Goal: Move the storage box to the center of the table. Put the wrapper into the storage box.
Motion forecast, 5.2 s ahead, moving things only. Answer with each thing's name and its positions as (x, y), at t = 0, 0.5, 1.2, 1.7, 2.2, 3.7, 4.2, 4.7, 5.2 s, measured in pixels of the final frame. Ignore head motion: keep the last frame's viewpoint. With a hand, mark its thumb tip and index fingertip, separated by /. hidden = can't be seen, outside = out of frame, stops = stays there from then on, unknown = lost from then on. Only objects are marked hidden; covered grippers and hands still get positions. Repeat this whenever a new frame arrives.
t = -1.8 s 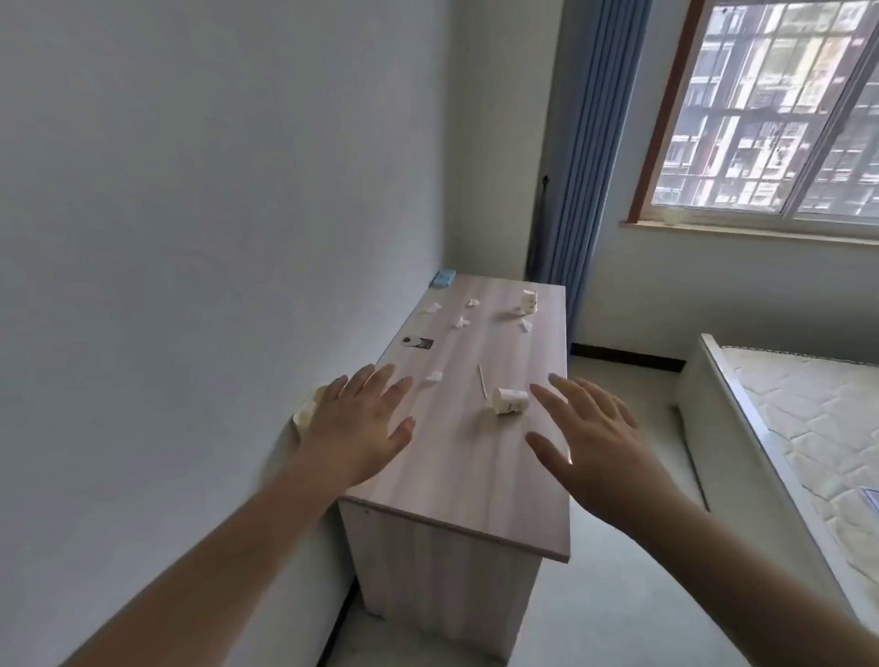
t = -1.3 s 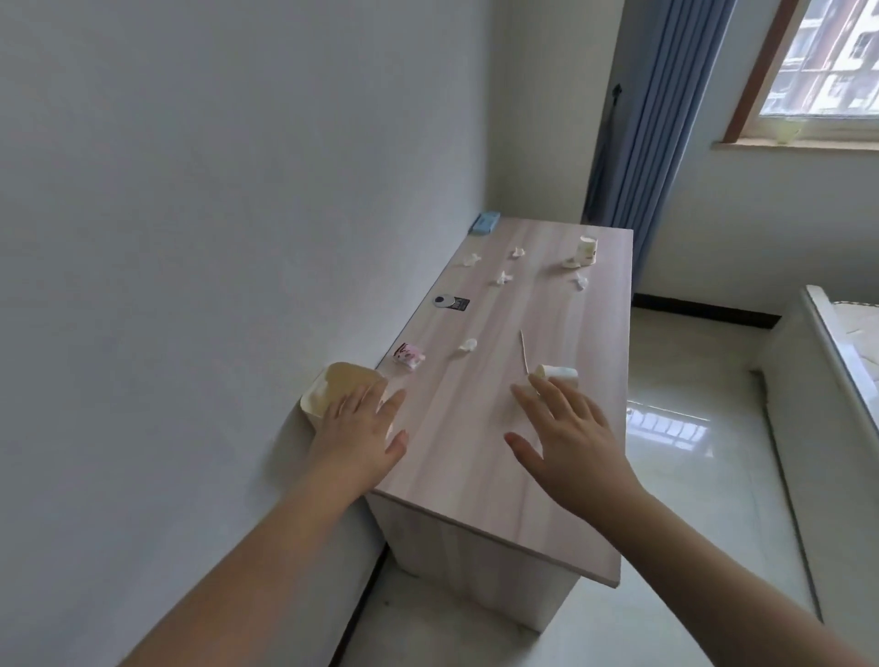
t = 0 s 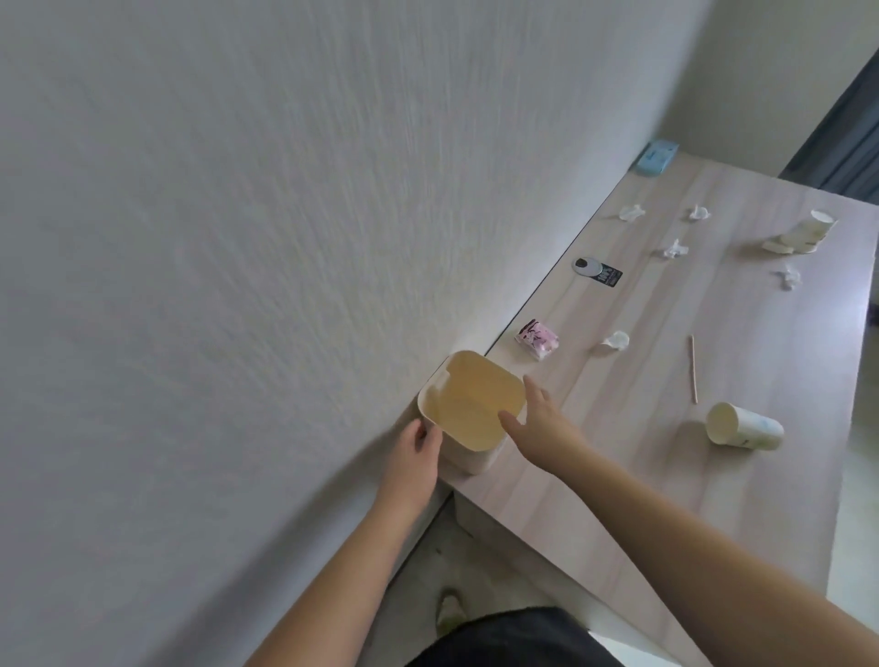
cream plastic storage box: (472, 408) (481, 405) (528, 432) (527, 423) (532, 416) (519, 404) (573, 440) (656, 499) (676, 555)
pink wrapper: (538, 338) (538, 338) (538, 338) (538, 338) (538, 338) (555, 375) (669, 404) (673, 509) (653, 587)
left hand: (439, 425)/(423, 415) (451, 416)/(430, 400) (496, 414)/(485, 408) (492, 408)/(487, 417) (501, 411)/(493, 418) (493, 398)/(479, 406) (545, 435)/(530, 439) (637, 496)/(618, 501) (645, 538)/(613, 538)
right hand: (501, 408)/(525, 372) (524, 416)/(522, 393) (573, 431)/(568, 404) (570, 408)/(565, 389) (601, 395)/(595, 372) (562, 394)/(561, 383) (667, 423)/(682, 409) (703, 543)/(695, 522) (735, 561)/(708, 549)

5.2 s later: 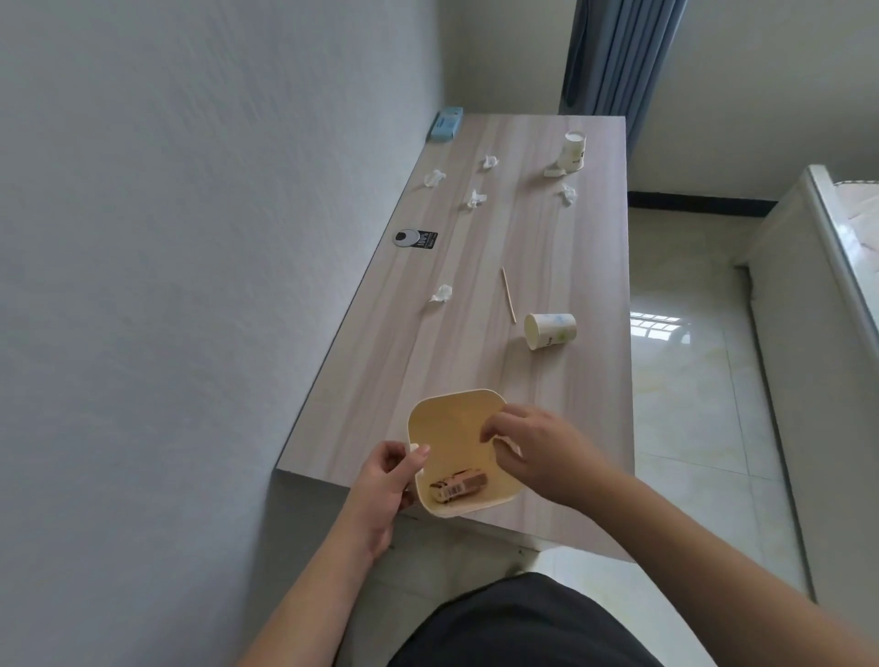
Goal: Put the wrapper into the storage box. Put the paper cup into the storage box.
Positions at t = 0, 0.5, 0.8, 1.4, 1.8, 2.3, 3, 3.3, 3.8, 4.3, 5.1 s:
cream plastic storage box: (463, 451) (483, 476) (572, 501) outside outside (876, 420) (784, 304) (764, 281) (649, 308) (570, 377) (556, 347)
pink wrapper: (459, 485) (479, 521) (555, 543) outside outside (853, 464) (779, 345) (767, 318) (674, 335) (600, 401) (588, 357)
left hand: (429, 448)/(420, 460) (444, 465)/(436, 474) (530, 476)/(525, 479) (849, 559)/(822, 563) outside/(864, 524) (831, 389)/(805, 404) (763, 285)/(725, 307) (733, 271)/(721, 285) (625, 317)/(629, 326) (548, 398)/(552, 411) (548, 370)/(556, 380)
right hand: (491, 435)/(478, 435) (578, 482)/(580, 437) (668, 530)/(675, 479) outside outside outside (855, 292)/(844, 261) (831, 239)/(814, 210) (693, 242)/(664, 217) (590, 294)/(557, 280) (543, 317)/(530, 319)

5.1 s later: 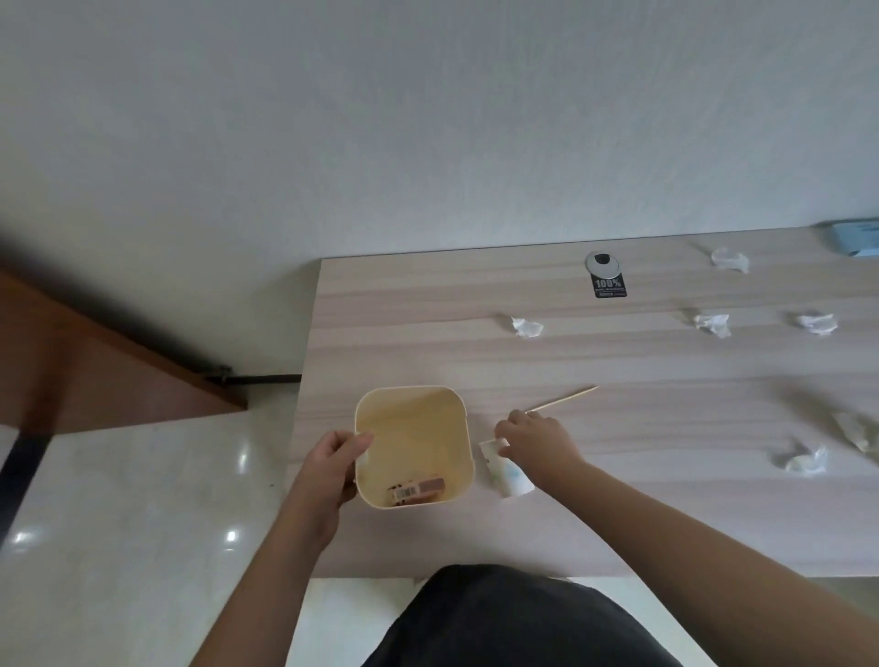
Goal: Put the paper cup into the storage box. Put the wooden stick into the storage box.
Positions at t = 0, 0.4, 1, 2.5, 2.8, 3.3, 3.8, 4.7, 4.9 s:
cream plastic storage box: (413, 447) (418, 433) (431, 446) (430, 441) (444, 441) (443, 442) (430, 423) (421, 394) (428, 395)
pink wrapper: (418, 491) (423, 473) (420, 479) (428, 487) (448, 487) (451, 486) (434, 466) (411, 443) (427, 439)
white paper cup: (507, 469) (525, 426) (443, 428) (443, 450) (455, 451) (454, 452) (441, 433) (432, 402) (438, 405)
thin wooden stick: (562, 400) (562, 400) (562, 400) (562, 400) (562, 400) (566, 409) (554, 432) (416, 432) (421, 431)
left hand: (370, 437)/(366, 449) (376, 422)/(373, 433) (396, 420)/(388, 429) (387, 426)/(377, 436) (401, 430)/(392, 441) (397, 433)/(388, 447) (391, 413)/(381, 425) (387, 390)/(375, 401) (391, 388)/(378, 399)
right hand: (502, 443)/(502, 430) (539, 430)/(542, 429) (467, 480)/(473, 475) (550, 430)/(553, 428) (540, 424)/(533, 404) (566, 462)/(553, 442) (570, 437)/(561, 438) (419, 431)/(417, 419) (449, 400)/(445, 392)

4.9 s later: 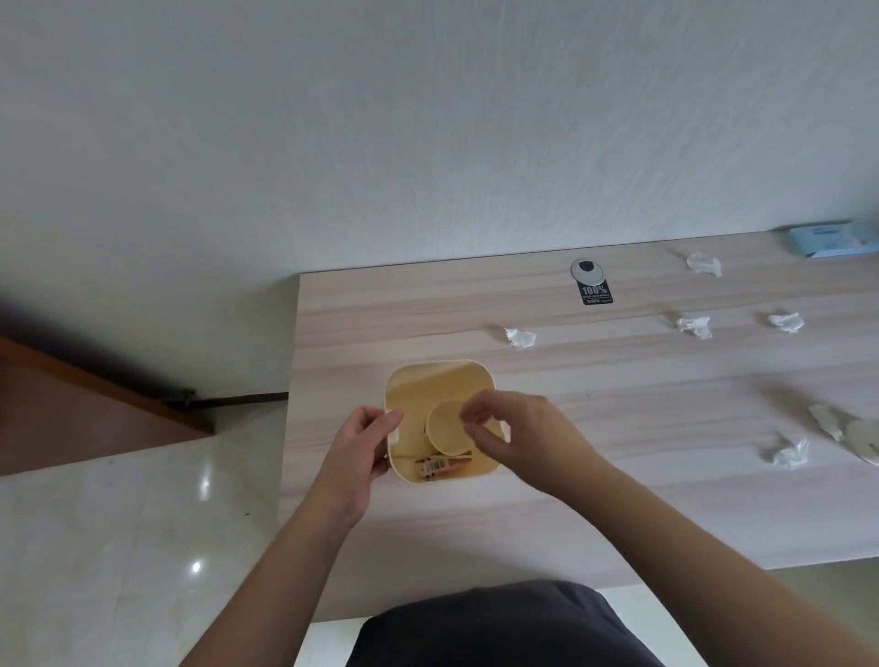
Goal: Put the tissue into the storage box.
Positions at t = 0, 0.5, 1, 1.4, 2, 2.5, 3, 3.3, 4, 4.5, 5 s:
cream plastic storage box: (439, 419) (458, 399) (465, 406) (510, 412) (586, 434) (569, 448) (597, 485) (645, 492) outside (850, 530) (801, 467)
pink wrapper: (442, 466) (464, 439) (474, 442) (515, 452) (587, 473) (563, 492) (575, 524) (621, 534) (867, 591) (849, 582) (801, 512)
white paper cup: (449, 428) (467, 403) (474, 406) (519, 415) (593, 445) (577, 455) (600, 493) (648, 502) outside (861, 541) (812, 473)
thin wooden stick: (431, 457) (452, 430) (464, 434) (510, 442) (585, 463) (562, 482) (578, 516) (625, 523) outside (866, 576) (812, 503)
crumpled white tissue: (521, 338) (521, 338) (520, 350) (572, 383) (562, 405) (559, 439) (556, 473) (600, 478) (817, 519) (797, 515) (756, 456)
left hand: (400, 414)/(387, 427) (416, 395)/(407, 407) (421, 406)/(414, 420) (468, 407)/(458, 418) (556, 421)/(543, 433) (541, 434)/(519, 442) (559, 462)/(537, 464) (607, 462)/(582, 463) (858, 516)/(795, 506) (809, 504)/(785, 513) (760, 447)/(741, 456)
right hand: (469, 426)/(464, 418) (530, 367)/(525, 338) (531, 382)/(521, 349) (579, 375)/(570, 372) (593, 416)/(580, 406) (599, 442)/(585, 409) (688, 502)/(688, 471) (755, 523)/(758, 492) outside outside (843, 519)/(836, 482)

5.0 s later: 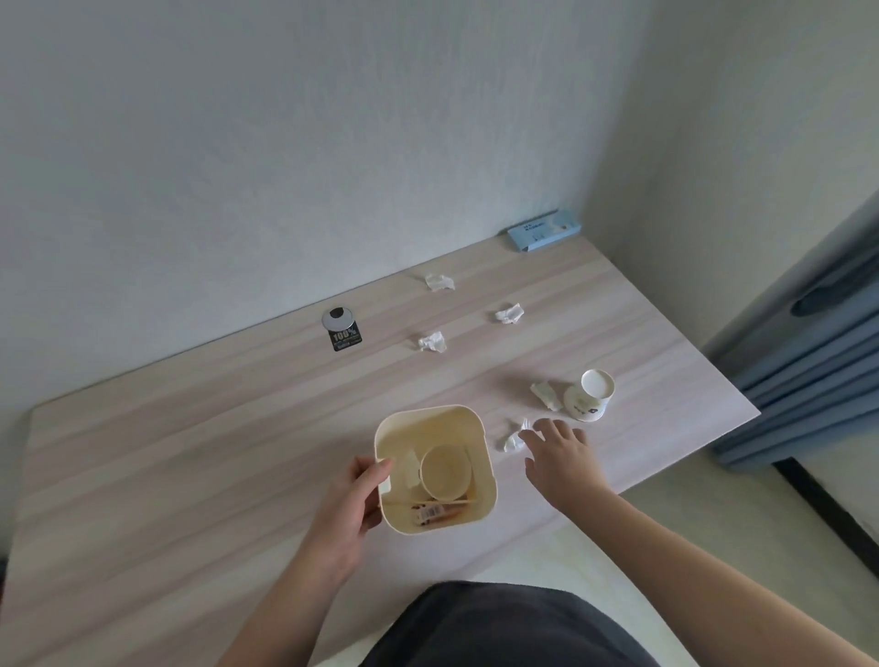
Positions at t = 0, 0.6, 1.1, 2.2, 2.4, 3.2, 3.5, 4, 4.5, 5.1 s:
cream plastic storage box: (435, 469) (463, 429) (476, 415) (444, 425) (444, 425) (414, 431) (407, 400) (421, 365) (411, 340) (409, 333)
pink wrapper: (437, 513) (470, 468) (489, 450) (454, 459) (454, 460) (415, 470) (413, 436) (432, 394) (426, 362) (422, 352)
white paper cup: (445, 472) (473, 432) (486, 416) (453, 427) (453, 436) (419, 433) (418, 403) (430, 366) (421, 337) (418, 329)
thin wooden stick: (435, 503) (470, 459) (486, 441) (454, 452) (446, 454) (413, 463) (411, 430) (427, 390) (423, 358) (421, 347)
crumpled white tissue: (411, 469) (442, 431) (455, 419) (426, 439) (418, 441) (387, 450) hidden hidden hidden (392, 342)
crumpled white tissue: (516, 437) (518, 435) hidden (448, 389) (429, 410) (384, 439) hidden hidden hidden (381, 339)
crumpled white tissue: (545, 395) (545, 395) hidden (448, 387) (430, 409) (383, 439) hidden hidden hidden (381, 333)
crumpled white tissue: (433, 341) (433, 341) (433, 341) (433, 341) (433, 341) (433, 341) (433, 341) (433, 341) (437, 326) (432, 293)
left hand: (394, 464)/(382, 478) (423, 427)/(418, 438) (440, 418)/(436, 429) (412, 428)/(407, 440) (414, 426)/(409, 440) (374, 436)/(369, 448) (370, 401)/(359, 416) (386, 370)/(378, 386) (381, 345)/(376, 359) (378, 336)/(374, 352)
right hand: (541, 488)/(531, 455) (558, 481)/(538, 462) (552, 388)/(542, 389) (437, 397)/(436, 390) (425, 413)/(415, 402) (429, 361)/(421, 352) (454, 322)/(449, 314) (444, 338)/(427, 321) (442, 324)/(435, 326) (448, 285)/(441, 286)

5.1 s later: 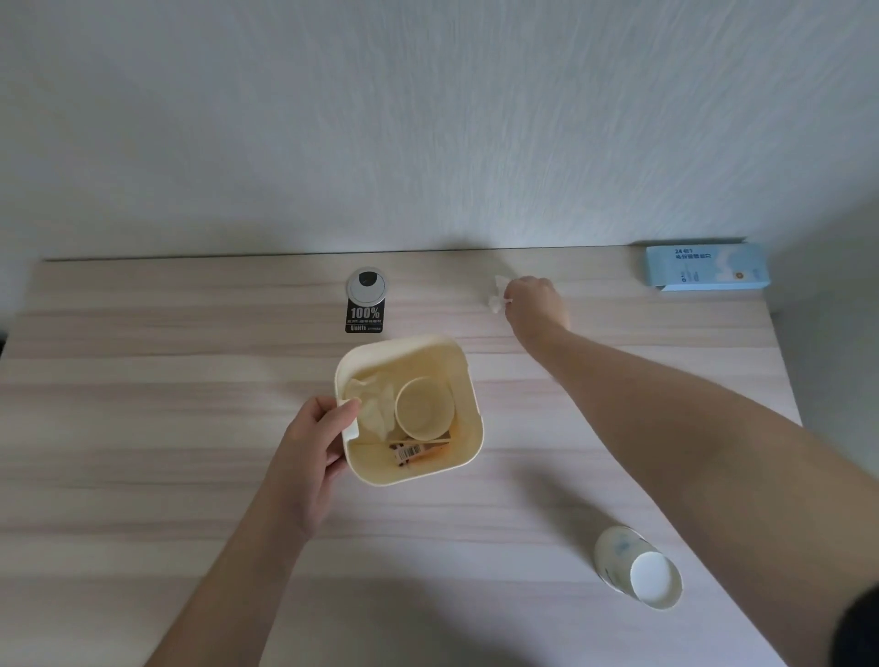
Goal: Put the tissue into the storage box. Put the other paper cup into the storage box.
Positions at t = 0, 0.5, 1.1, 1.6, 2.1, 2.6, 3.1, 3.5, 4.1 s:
cream plastic storage box: (409, 410) (441, 415) (473, 450) (482, 503) (415, 619) (420, 660) (469, 655) (517, 649) (622, 628)
pink wrapper: (413, 451) (440, 460) (471, 500) (475, 559) outside outside outside outside outside
white paper cup: (424, 408) (455, 417) (486, 454) (469, 515) (450, 585) outside outside (528, 663) (634, 641)
thin wooden stick: (416, 441) (445, 450) (473, 489) (451, 551) (426, 622) outside outside outside outside
crumpled white tissue: (378, 417) (408, 422) hidden hidden hidden hidden hidden hidden hidden
crumpled white tissue: (368, 399) (404, 403) hidden hidden hidden hidden hidden hidden hidden
crumpled white tissue: (371, 392) (406, 396) hidden hidden hidden hidden hidden hidden hidden
crumpled white tissue: (497, 301) (605, 346) (594, 395) (483, 514) (385, 574) (372, 642) (422, 633) (466, 639) (572, 620)
crumpled white tissue: (503, 287) (605, 346) (594, 396) (483, 514) (385, 574) (372, 643) (421, 633) (466, 638) (571, 619)
crumpled white tissue: (587, 384) (587, 384) (590, 401) (485, 524) (385, 572) (373, 640) (422, 631) (466, 635) (569, 616)
white paper cup: (637, 567) (637, 567) (637, 567) (637, 567) (637, 567) (637, 567) (637, 567) (626, 569) (743, 534)
left hand: (358, 406)/(349, 419) (391, 405)/(383, 419) (426, 440)/(408, 453) (434, 490)/(421, 505) (362, 602)/(348, 599) (363, 643)/(348, 619) (417, 615)/(391, 620) (463, 626)/(435, 627) (570, 608)/(538, 599)
right hand: (522, 300)/(513, 295) (596, 351)/(596, 339) (592, 398)/(597, 383) (503, 521)/(508, 515) (403, 576)/(388, 525) outside/(492, 662) (629, 649)/(648, 576) (645, 592)/(632, 540) (808, 551)/(747, 559)

